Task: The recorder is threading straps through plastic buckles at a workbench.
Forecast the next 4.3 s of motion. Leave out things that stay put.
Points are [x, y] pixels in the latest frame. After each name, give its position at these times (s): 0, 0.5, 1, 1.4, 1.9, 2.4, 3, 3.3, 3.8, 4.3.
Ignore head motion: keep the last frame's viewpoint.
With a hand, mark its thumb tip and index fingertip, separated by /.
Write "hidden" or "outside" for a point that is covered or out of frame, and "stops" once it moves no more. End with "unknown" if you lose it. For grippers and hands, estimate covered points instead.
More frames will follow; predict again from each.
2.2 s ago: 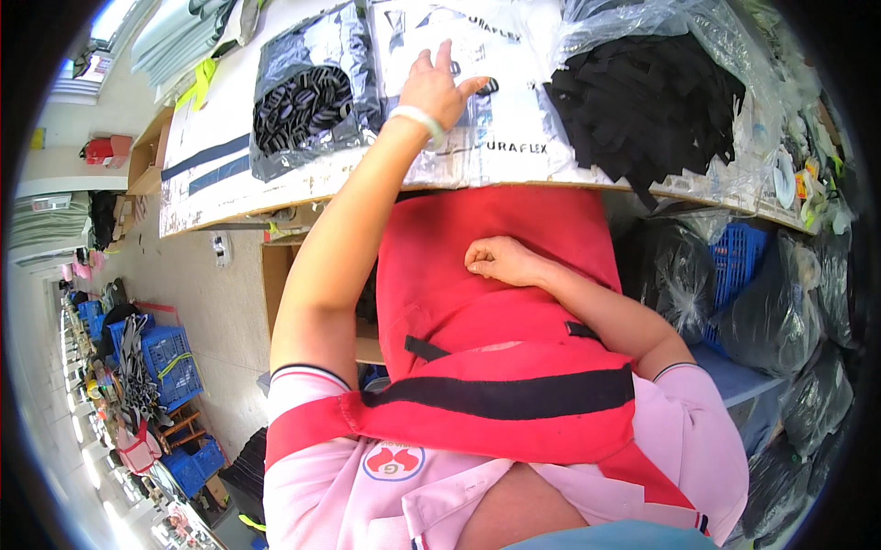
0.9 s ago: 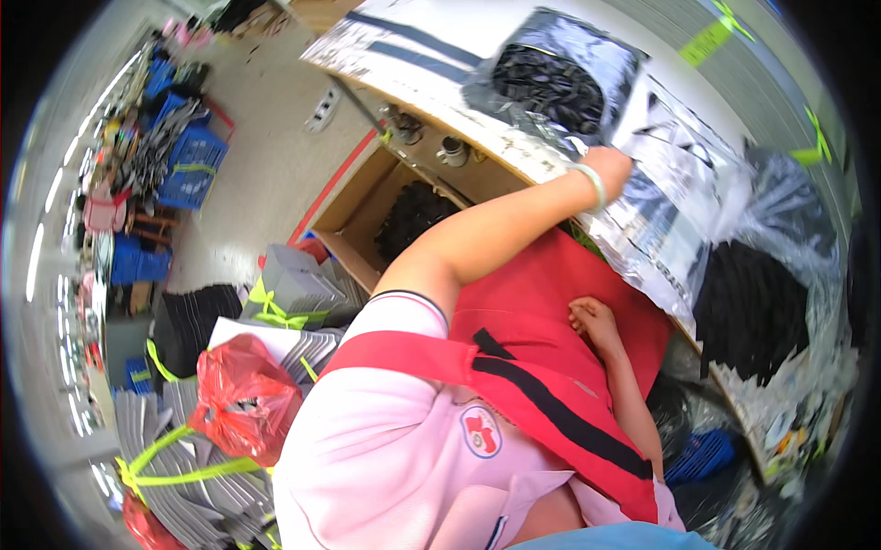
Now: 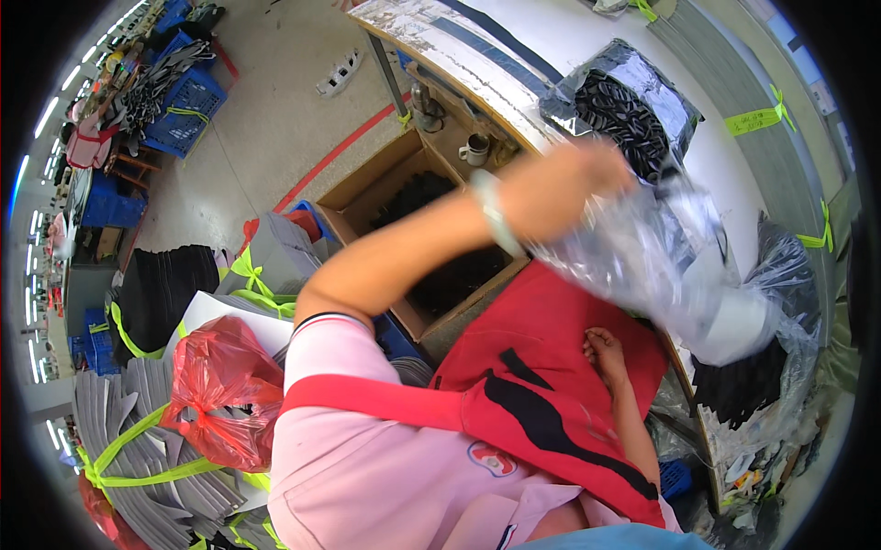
empty clear printed plastic bag: [661, 261] [288, 3] [256, 148] stops
plastic bag of black buckles: [624, 113] [624, 113] [629, 122] [632, 127] [683, 222] [698, 249] [690, 254] stops
handful of black plastic buckles: hidden hidden hidden hidden hidden hidden [685, 220] [700, 214] [654, 328] [622, 355]
left hand: [603, 199]/[610, 187] [243, 5]/[244, 4] [533, 76]/[532, 82] [584, 100]/[576, 102] [653, 187]/[643, 172] [640, 170]/[643, 169] [686, 240]/[688, 218] [706, 227]/[700, 213] [666, 334]/[664, 330] [644, 342]/[639, 349]
right hand: [590, 334]/[586, 334] [584, 329]/[582, 327] [635, 201]/[641, 185] [660, 210]/[666, 210] [685, 311]/[691, 311] [679, 337]/[684, 329] [666, 343]/[667, 335] [667, 342]/[668, 335] [672, 336]/[670, 327] [661, 341]/[659, 337]

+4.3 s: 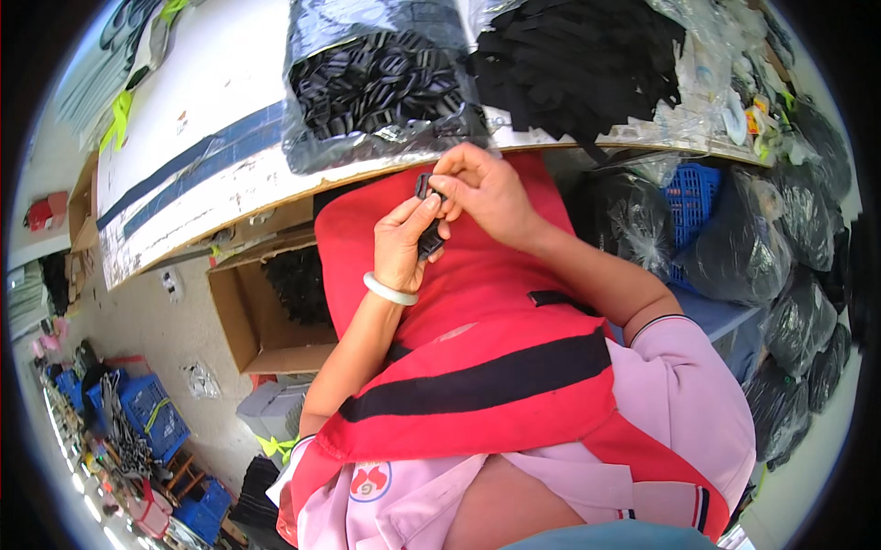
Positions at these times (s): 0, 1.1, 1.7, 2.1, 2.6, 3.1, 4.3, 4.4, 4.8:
handful of black plastic buckles: [429, 236] [392, 244] [390, 252] [394, 250] [384, 272] [387, 301] [385, 289] [394, 286] [401, 275]
black plastic buckle: [428, 187] [411, 200] [407, 212] [397, 213] [405, 234] [413, 265] hidden hidden hidden
short black webbing strap: hidden [467, 242] [448, 233] [420, 222] [408, 254] [409, 275] hidden hidden hidden
black plastic buckle: hidden hidden hidden hidden hidden hidden [401, 242] [406, 235] [419, 232]
left hand: [431, 199]/[441, 206] [413, 219]/[415, 213] [409, 229]/[409, 212] [395, 213]/[402, 206] [402, 245]/[401, 234] [407, 278]/[404, 266] [371, 246]/[396, 251] [387, 244]/[413, 251] [404, 239]/[415, 251]
right hand: [438, 180]/[437, 176] [428, 208]/[433, 218] [423, 201]/[415, 204] [424, 214]/[427, 216] [416, 228]/[416, 235] [412, 245]/[416, 242] [405, 229]/[399, 238] [411, 228]/[402, 233] [479, 144]/[473, 138]

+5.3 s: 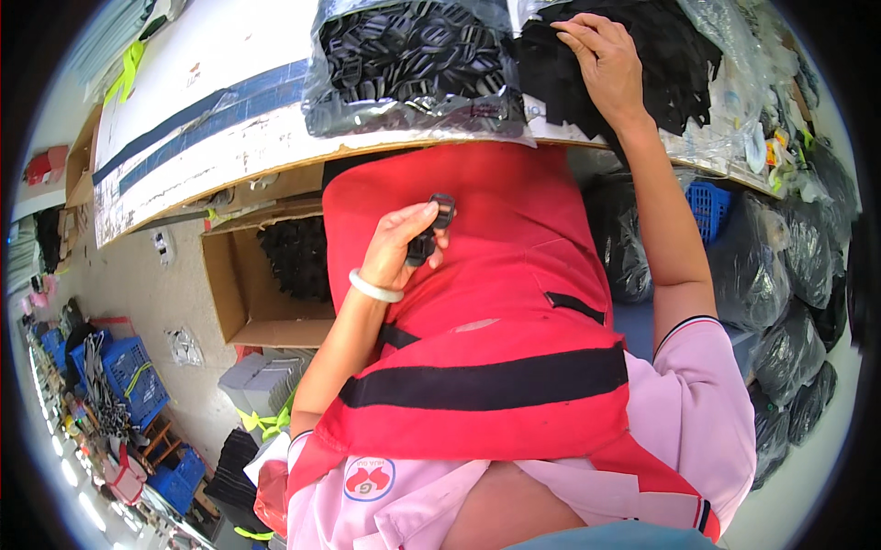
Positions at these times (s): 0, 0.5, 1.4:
handful of black plastic buckles: [420, 247] [405, 212] [413, 239]
black plastic buckle: [442, 210] [434, 176] [427, 194]
short black webbing strap: hidden [486, 223] [449, 209]
left hand: [429, 205]/[448, 213] [432, 191]/[436, 181] [416, 198]/[429, 193]
right hand: [563, 35]/[562, 22] [452, 180]/[454, 195] [439, 195]/[433, 179]

